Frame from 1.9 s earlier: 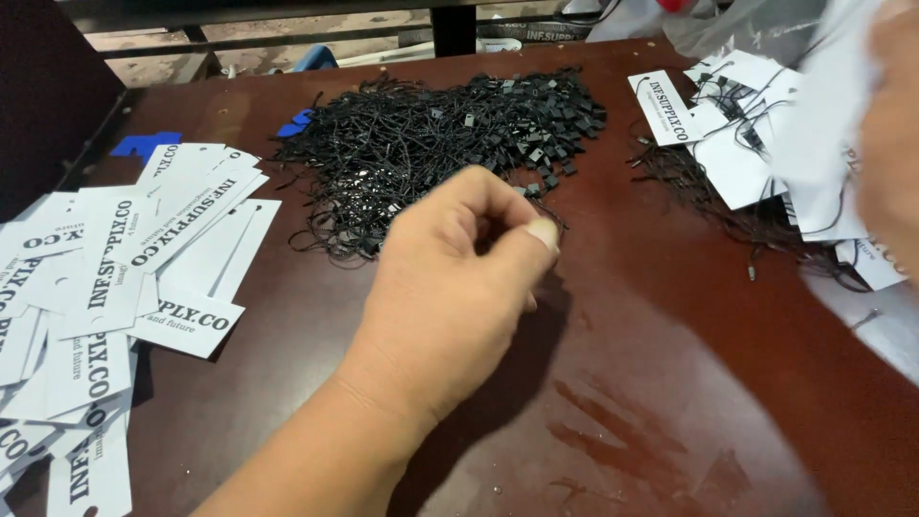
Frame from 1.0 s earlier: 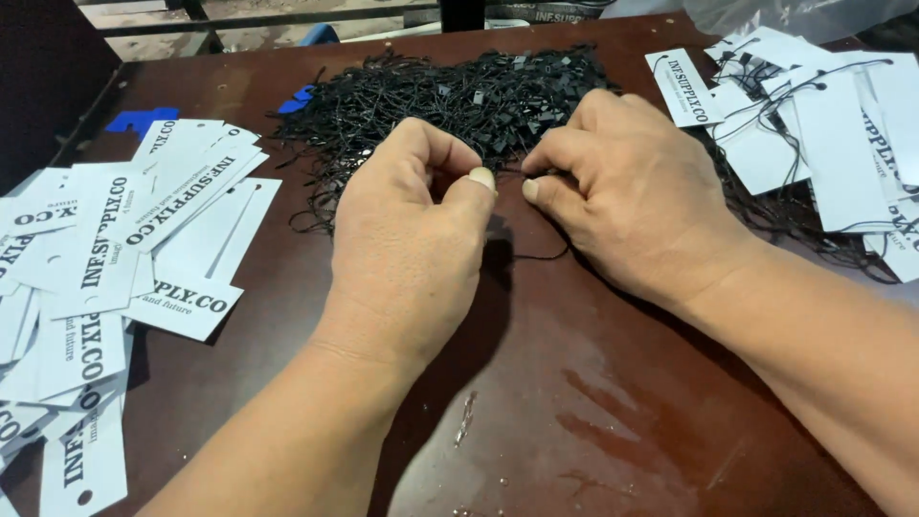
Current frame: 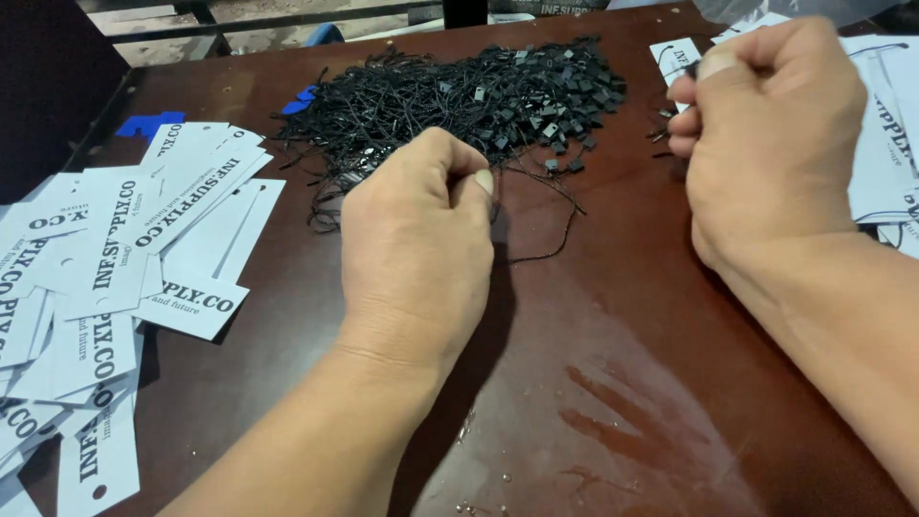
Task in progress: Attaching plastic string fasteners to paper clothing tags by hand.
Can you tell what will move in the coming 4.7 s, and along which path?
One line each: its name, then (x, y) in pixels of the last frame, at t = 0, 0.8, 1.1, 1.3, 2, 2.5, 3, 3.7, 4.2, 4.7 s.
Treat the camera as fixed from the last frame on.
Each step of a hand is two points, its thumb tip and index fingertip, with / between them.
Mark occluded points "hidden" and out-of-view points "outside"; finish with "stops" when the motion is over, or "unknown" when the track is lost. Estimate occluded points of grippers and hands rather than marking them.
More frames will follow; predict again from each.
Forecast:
white paper clothing tag: (111, 240) (111, 240) (111, 240) (111, 240) (111, 240) (176, 205) (233, 176) (526, 213) (529, 223) (525, 233)
black string fastener: (686, 75) (597, 244) (602, 243) (593, 248) (561, 264) (574, 243) (571, 243) (584, 252) stops
left hand: (473, 180)/(487, 196) (476, 177)/(492, 186) (480, 174)/(486, 193) (499, 172)/(497, 200) (508, 175)/(512, 120) (249, 159)/(172, 157) (238, 157)/(221, 138) (520, 222)/(547, 164) (534, 223)/(544, 129) (543, 226)/(559, 155)
right hand: (723, 72)/(714, 62) (612, 106)/(609, 131) (635, 93)/(620, 77) (512, 200)/(503, 166) (519, 200)/(525, 207) (550, 159)/(556, 184) (548, 161)/(555, 187) (561, 147)/(564, 167) (562, 150)/(569, 166) (550, 160)/(562, 181)

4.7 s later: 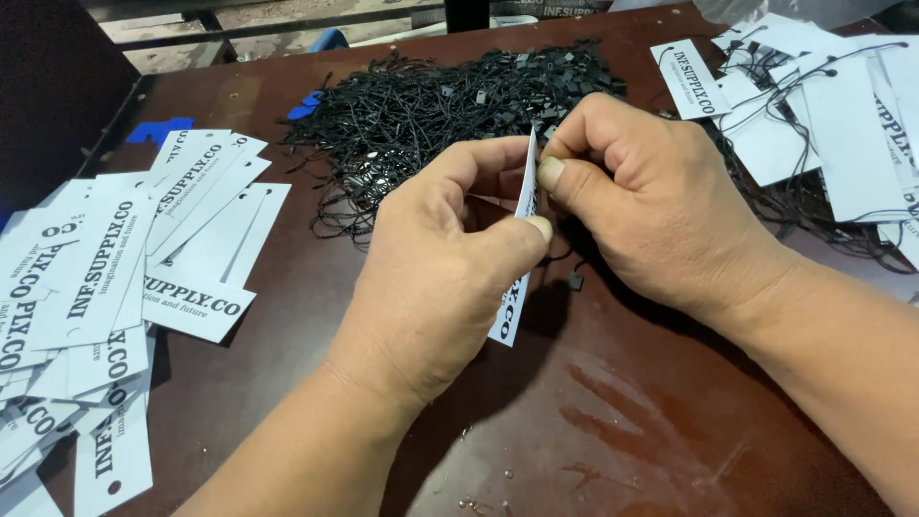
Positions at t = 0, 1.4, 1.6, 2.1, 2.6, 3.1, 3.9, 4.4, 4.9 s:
white paper clothing tag: (520, 237) (609, 155) (645, 127) (840, 81) (883, 115) stops
black string fastener: (579, 258) (578, 135) (628, 77) (810, 35) (857, 95) stops
black string fastener: hidden (554, 259) (554, 259) (554, 259) (554, 259) (554, 259) (565, 246) (565, 253) (550, 241)
left hand: (539, 230)/(555, 160) (478, 176)/(484, 199) (481, 179)/(485, 201) (528, 212)/(520, 236) (440, 173)/(449, 175) (449, 180)/(451, 163) (483, 197)/(497, 196) (492, 200)/(503, 202) (499, 197)/(507, 204)
right hand: (547, 165)/(558, 185) (630, 97)/(618, 100) (678, 75)/(669, 76) (887, 20)/(898, 25) (913, 3)/outside (558, 169)/(543, 167) (596, 143)/(581, 140) (582, 160)/(585, 156) (580, 163)/(581, 151)

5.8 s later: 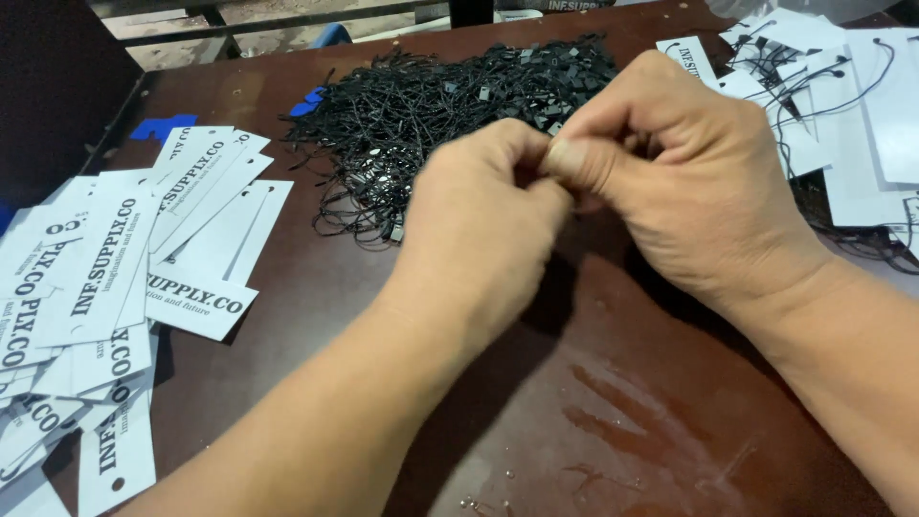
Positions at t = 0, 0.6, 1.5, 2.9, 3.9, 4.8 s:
white paper clothing tag: (98, 266) (98, 266) (98, 266) (165, 180) (489, 130) (530, 75)
black string fastener: (560, 180) (682, 111) (548, 206) (542, 216) (556, 220) (557, 218)
left hand: (557, 187)/(574, 188) (404, 149)/(432, 124) (477, 150)/(490, 128) (167, 112)/(116, 117) (471, 136)/(530, 169) (531, 171)/(540, 163)
right hand: (541, 151)/(561, 155) (736, 72)/(721, 67) (552, 145)/(557, 167) (558, 159)/(559, 185) (546, 160)/(553, 178) (545, 164)/(550, 179)

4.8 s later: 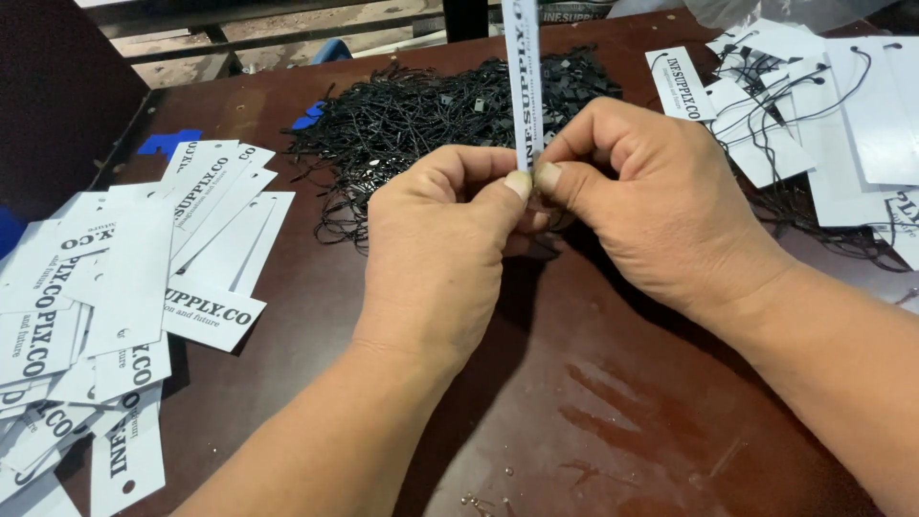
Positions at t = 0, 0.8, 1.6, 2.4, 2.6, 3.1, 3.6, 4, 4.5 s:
white paper clothing tag: (523, 89) (469, 103) (766, 20) (821, 25) (757, 73) (701, 92) stops
black string fastener: (551, 223) (543, 211) hidden hidden (829, 105) (817, 115) stops
black string fastener: hidden hidden hidden hidden hidden hidden hidden (424, 205) (503, 195)
left hand: (527, 178)/(536, 170) (513, 185)/(509, 202) (452, 183)/(456, 195) (542, 219)/(541, 231) (497, 194)/(494, 203) (371, 159)/(343, 150) (437, 207)/(418, 219) (405, 169)/(400, 199) (470, 194)/(473, 196)
right hand: (541, 172)/(546, 186) (556, 201)/(517, 194) (795, 32)/(795, 38) outside/(917, 62) (887, 21)/(871, 24) (529, 180)/(510, 171) (555, 166)/(540, 173) (531, 178)/(519, 188) (515, 221)/(472, 177)

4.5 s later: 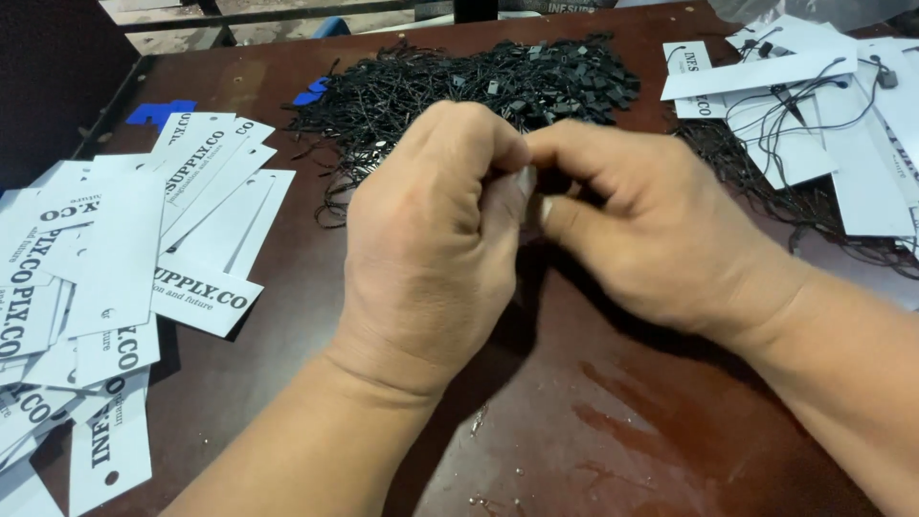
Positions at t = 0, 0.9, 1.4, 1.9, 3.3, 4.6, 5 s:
white paper clothing tag: (115, 251) (115, 251) (115, 251) (115, 251) (216, 190) (545, 244) (536, 245)
black string fastener: (528, 180) (654, 131) (577, 150) (597, 228) (541, 221) (576, 223) (578, 220)
left hand: (493, 176)/(500, 178) (459, 220)/(475, 214) (400, 197)/(407, 163) (494, 208)/(508, 194) (164, 191)/(204, 140) (544, 232)/(591, 185) (525, 220)/(567, 179)
right hand: (537, 208)/(494, 159) (687, 57)/(703, 33) (705, 42)/(716, 36) (683, 55)/(685, 53) (560, 189)/(538, 177) (552, 180)/(575, 140) (558, 173)/(559, 163)

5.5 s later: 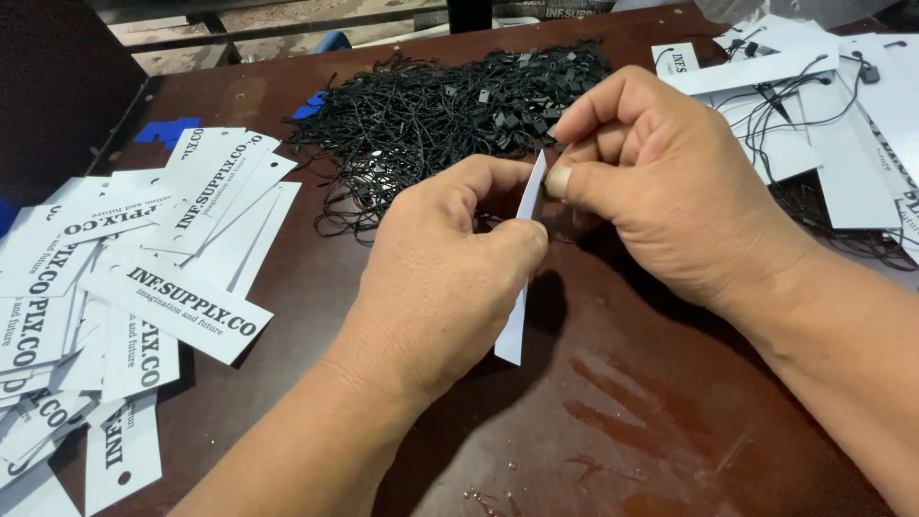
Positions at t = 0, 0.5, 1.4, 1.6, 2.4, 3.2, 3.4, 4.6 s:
white paper clothing tag: (521, 261) (603, 285) (596, 258) (591, 258) (609, 258) (628, 170) (665, 142) (868, 98)
black string fastener: (563, 223) (540, 192) (526, 185) (531, 180) (521, 196) (594, 114) (659, 79) (831, 31)
left hand: (523, 239)/(567, 197) (535, 200)/(530, 221) (519, 197)/(513, 214) (528, 192)/(517, 212) (513, 207)/(515, 213) (476, 192)/(484, 200) (465, 190)/(471, 196) (385, 157)/(383, 145)
right hand: (549, 178)/(562, 140) (528, 193)/(540, 165) (530, 176)/(537, 142) (529, 178)/(542, 139) (522, 181)/(525, 153) (638, 108)/(632, 64) (688, 93)/(703, 37) (534, 167)/(516, 161)

